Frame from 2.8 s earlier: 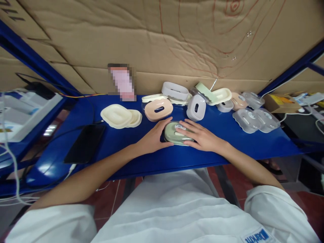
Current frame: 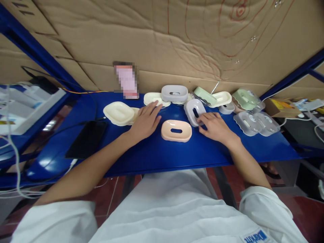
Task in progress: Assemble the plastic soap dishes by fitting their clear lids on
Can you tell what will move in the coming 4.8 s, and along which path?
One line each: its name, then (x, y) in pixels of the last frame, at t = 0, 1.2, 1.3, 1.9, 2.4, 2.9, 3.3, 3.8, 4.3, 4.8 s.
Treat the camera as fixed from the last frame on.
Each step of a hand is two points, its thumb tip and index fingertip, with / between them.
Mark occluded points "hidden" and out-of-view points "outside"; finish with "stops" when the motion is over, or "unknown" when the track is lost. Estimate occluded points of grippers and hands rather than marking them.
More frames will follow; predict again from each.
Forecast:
clear lid with sticker: hidden (155, 105) (155, 105) (158, 112) (173, 127) stops
left hand: (160, 117)/(163, 106) (169, 137)/(172, 131) (169, 137)/(171, 133) (158, 122)/(160, 114) (169, 132)/(170, 124) (171, 138)/(176, 131) (171, 138)/(176, 131) (170, 138)/(177, 128) (171, 137)/(177, 132) (170, 137)/(175, 128)
right hand: (200, 126)/(199, 123) (180, 144)/(175, 135) (180, 144)/(175, 135) (182, 144)/(179, 140) (182, 147)/(179, 135) (181, 142)/(176, 123) (181, 140)/(174, 125) (182, 141)/(177, 124) (182, 138)/(177, 126) (182, 139)/(179, 120)

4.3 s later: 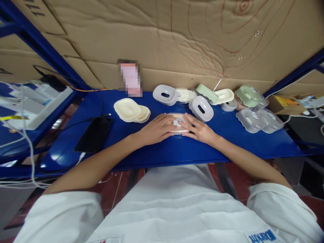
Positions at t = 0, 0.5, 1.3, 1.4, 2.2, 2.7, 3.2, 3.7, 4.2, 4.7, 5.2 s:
peach soap dish: (177, 126) (177, 124) (178, 124) (178, 124) (188, 117) (260, 115) stops
clear lid with sticker: (177, 122) (177, 121) (178, 121) (178, 121) (189, 114) (262, 113) stops
lavender soap dish: (201, 109) (201, 109) (201, 109) (201, 109) (201, 109) (201, 109) (201, 109) (191, 110) (191, 110) (183, 124) (182, 130)
cream oval tray: (127, 109) (127, 109) (127, 109) (127, 109) (127, 109) (127, 109) (127, 108) (165, 116) (177, 123) (179, 135) hidden
cream oval tray: (142, 114) (142, 114) (142, 114) (142, 114) (142, 114) (142, 114) (141, 112) (163, 116) stops
left hand: (173, 133)/(180, 128) (173, 133)/(177, 124) (173, 132)/(179, 126) (173, 132)/(179, 126) (172, 131)/(177, 116) (174, 130)/(179, 125) (158, 118)/(154, 113) (168, 129)/(175, 125) (175, 138)/(177, 135) (173, 140)/(181, 130) (174, 142)/(178, 134)
right hand: (184, 134)/(179, 122) (184, 135)/(182, 116) (185, 135)/(185, 114) (186, 133)/(183, 115) (195, 130)/(194, 109) (253, 120)/(273, 113) (219, 119)/(223, 107) (192, 123)/(189, 117) (195, 114)/(193, 112) (186, 137)/(184, 134) (185, 123)/(181, 117)

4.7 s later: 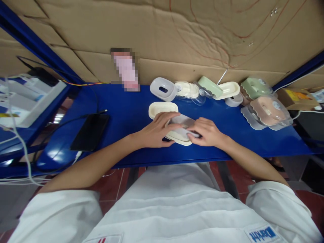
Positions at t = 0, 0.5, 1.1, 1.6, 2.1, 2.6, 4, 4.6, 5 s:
lavender soap dish: (182, 124) (181, 130) (181, 129) (181, 130) (179, 132) (180, 133) (159, 137) (124, 112) (124, 112)
clear lid with sticker: (193, 95) (193, 95) (190, 91) (181, 127) (180, 128) (181, 130) (158, 134) (124, 107) (124, 107)
lavender soap dish: (163, 89) (163, 89) (163, 89) (163, 89) (163, 89) (163, 89) (163, 89) (163, 89) (159, 96)
cream oval tray: (163, 110) (163, 110) (163, 110) (163, 110) (163, 110) (163, 110) (162, 111) (173, 116) (174, 121)
left hand: (173, 138)/(182, 127) (174, 139)/(178, 131) (174, 138)/(182, 126) (175, 140)/(182, 119) (173, 143)/(182, 119) (174, 144)/(184, 120) (151, 145)/(158, 129) (146, 120)/(152, 102) (168, 132)/(171, 130)
right hand: (187, 135)/(185, 132) (186, 120)/(182, 113) (194, 103)/(194, 87) (189, 142)/(184, 124) (187, 143)/(181, 127) (188, 144)/(186, 128) (178, 121)/(170, 113) (180, 117)/(176, 116) (176, 109)/(168, 101)

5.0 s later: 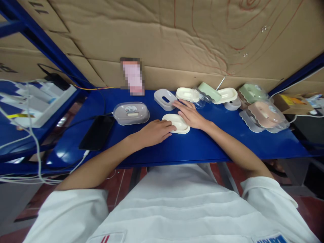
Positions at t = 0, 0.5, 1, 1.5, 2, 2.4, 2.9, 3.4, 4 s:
lavender soap dish: (166, 99) (181, 110) (176, 122) (176, 122) (177, 124) (177, 125) (176, 121) stops
clear lid with sticker: (197, 101) (197, 101) (197, 101) (201, 108) (178, 120) (178, 121) (176, 116) stops
left hand: (171, 133)/(173, 132) (169, 131)/(177, 126) (171, 131)/(173, 129) (171, 130)/(172, 128) (173, 132)/(180, 117) (172, 132)/(179, 118) (167, 125)/(173, 114) (171, 129)/(175, 118) (172, 129)/(172, 119)
right hand: (178, 112)/(171, 105) (191, 119)/(186, 115) (190, 122)/(185, 114) (194, 115)/(203, 109) (180, 134)/(176, 121) (179, 135)/(176, 121) (181, 133)/(176, 121) (185, 131)/(179, 119) (186, 130)/(178, 117)

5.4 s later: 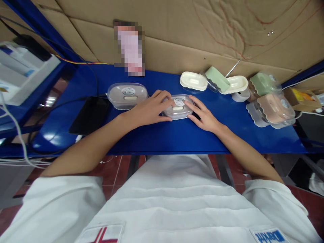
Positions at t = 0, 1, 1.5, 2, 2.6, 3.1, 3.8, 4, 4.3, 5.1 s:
lavender soap dish: (178, 108) (165, 81) stops
clear lid with sticker: (178, 104) (165, 75) stops
green soap dish: (218, 79) (218, 79) (216, 79) (181, 110) (182, 111) (183, 112) (182, 111) (182, 111) (181, 110) (174, 75)
cream oval tray: (193, 81) (195, 89) (182, 113) hidden hidden hidden hidden hidden hidden hidden
clear lid with sticker: hidden hidden hidden (208, 82) (207, 82) (202, 88) (182, 106) (181, 107) (181, 106) (175, 69)
left hand: (170, 119)/(174, 108) (174, 114)/(179, 110) (176, 124)/(179, 118) (174, 121)/(177, 113) (174, 119)/(175, 117) (174, 120)/(177, 116) (172, 117)/(178, 108) (172, 117)/(178, 108) (172, 116)/(177, 107) (167, 102)/(171, 93)
right hand: (189, 118)/(184, 101) (195, 99)/(192, 95) (216, 87)/(217, 81) (187, 121)/(181, 115) (203, 97)/(204, 83) (201, 98)/(205, 85) (188, 123)/(184, 105) (187, 122)/(184, 105) (186, 123)/(183, 106) (173, 88)/(179, 68)

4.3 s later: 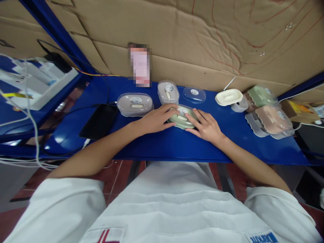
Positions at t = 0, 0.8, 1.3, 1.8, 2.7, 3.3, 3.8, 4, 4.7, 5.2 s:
green soap dish: (183, 118) (177, 87) (169, 85) stops
clear lid with sticker: (183, 114) (178, 82) (170, 80) stops
lavender soap dish: (240, 105) (240, 105) (240, 105) (240, 105) (217, 95) (203, 108) (193, 119) (191, 119) (188, 121) (187, 120)
cream oval tray: (229, 97) (229, 97) (229, 97) (231, 96) (207, 108) (200, 117) hidden hidden hidden hidden
clear lid with sticker: (194, 95) (192, 94) (190, 94) (186, 119) (179, 117) (176, 118) (154, 120) (154, 120) (175, 112) (184, 118)
left hand: (174, 123)/(179, 116) (170, 111)/(173, 103) (167, 109)/(169, 96) (178, 131)/(186, 122) (173, 128)/(176, 120) (173, 126)/(176, 119) (179, 129)/(185, 122) (178, 128)/(182, 125) (177, 129)/(183, 106) (183, 132)/(187, 113)
right hand: (187, 130)/(184, 115) (176, 98)/(181, 81) (182, 99)/(188, 82) (218, 104)/(216, 95) (222, 105)/(220, 100) (209, 119)/(206, 113) (194, 133)/(189, 124) (195, 132)/(187, 126) (190, 135)/(194, 107) (188, 134)/(194, 107)

